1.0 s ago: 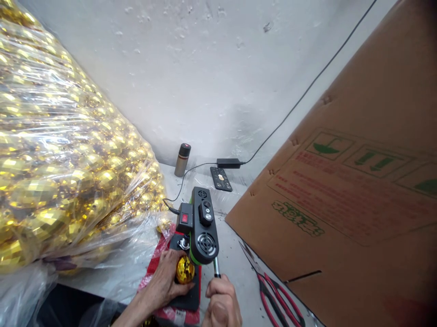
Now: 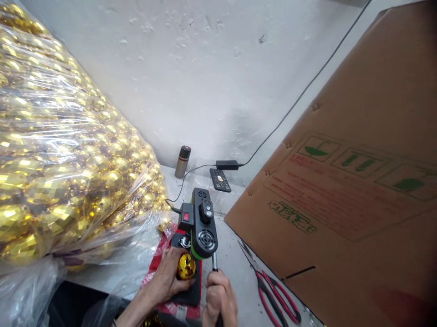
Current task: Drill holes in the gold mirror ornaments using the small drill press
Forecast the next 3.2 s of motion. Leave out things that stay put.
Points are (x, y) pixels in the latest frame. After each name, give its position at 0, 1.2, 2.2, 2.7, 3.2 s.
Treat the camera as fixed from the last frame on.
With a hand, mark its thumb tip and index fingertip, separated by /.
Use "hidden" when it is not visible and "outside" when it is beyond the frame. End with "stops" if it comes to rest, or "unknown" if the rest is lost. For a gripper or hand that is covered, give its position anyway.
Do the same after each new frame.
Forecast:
drill press lever with black grip: (216, 286) (225, 297) (232, 297) stops
right hand: (216, 287)/(204, 300) (221, 277)/(206, 297) (223, 272)/(213, 291) (223, 274)/(213, 291) (226, 271)/(215, 291)

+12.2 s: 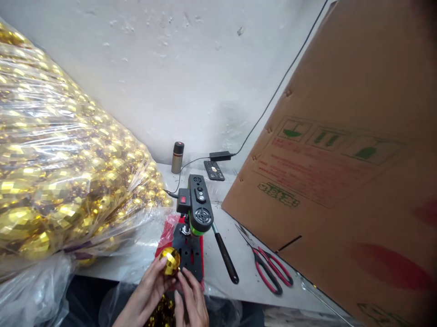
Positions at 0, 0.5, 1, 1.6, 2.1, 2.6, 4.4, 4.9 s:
gold mirror ball ornament: (170, 262) (184, 250) (186, 250) (189, 252) (190, 253) (190, 253) (185, 276) hidden
drill press lever with black grip: (225, 253) (225, 253) (223, 257) (220, 262) (217, 256) (217, 257) hidden hidden
left hand: (167, 255)/(171, 254) (187, 256)/(181, 241) (189, 257)/(188, 241) (193, 259)/(191, 244) (192, 262)/(191, 246) (192, 262)/(192, 243) (184, 285)/(187, 262) unknown

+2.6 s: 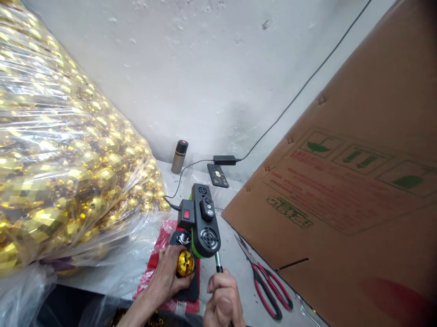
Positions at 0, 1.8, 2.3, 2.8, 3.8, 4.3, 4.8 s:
gold mirror ball ornament: (185, 263) (177, 288) hidden hidden hidden hidden hidden
gold mirror ball ornament: hidden hidden hidden (156, 240) (184, 263) stops
drill press lever with black grip: (221, 284) hidden hidden (231, 295) (233, 293) (226, 287) (221, 282)
left hand: (186, 274)/(187, 253) (176, 297)/(181, 272) unknown

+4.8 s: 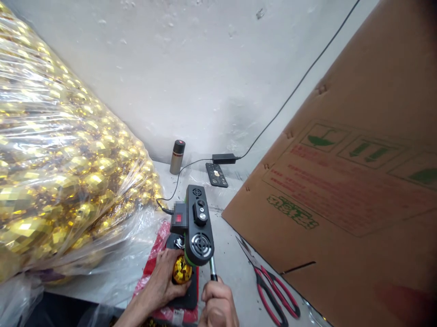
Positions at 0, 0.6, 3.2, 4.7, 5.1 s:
gold mirror ball ornament: hidden hidden (144, 263) (181, 269) (182, 269)
drill press lever with black grip: (215, 291) (215, 293) (225, 311) hidden hidden
left hand: (183, 280)/(183, 262) (183, 278)/(183, 261) (146, 260)/(141, 245) (186, 279)/(184, 260) (186, 278)/(184, 262)
right hand: (220, 307)/(201, 321) (220, 306)/(198, 318) (221, 290)/(204, 316) unknown

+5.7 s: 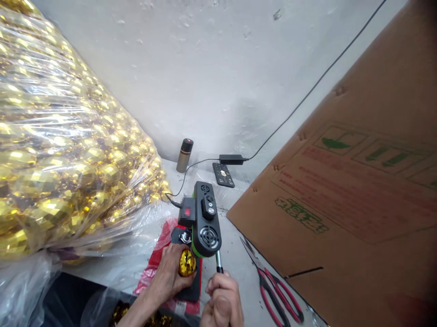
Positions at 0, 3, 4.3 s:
gold mirror ball ornament: hidden (157, 245) (173, 256)
drill press lever with black grip: (222, 285) (232, 294) (235, 297)
left hand: (188, 272)/(188, 256) (157, 235)/(159, 233) (179, 258)/(175, 245)
right hand: (225, 294)/(204, 304) (232, 275)/(217, 305) (229, 275)/(213, 296)

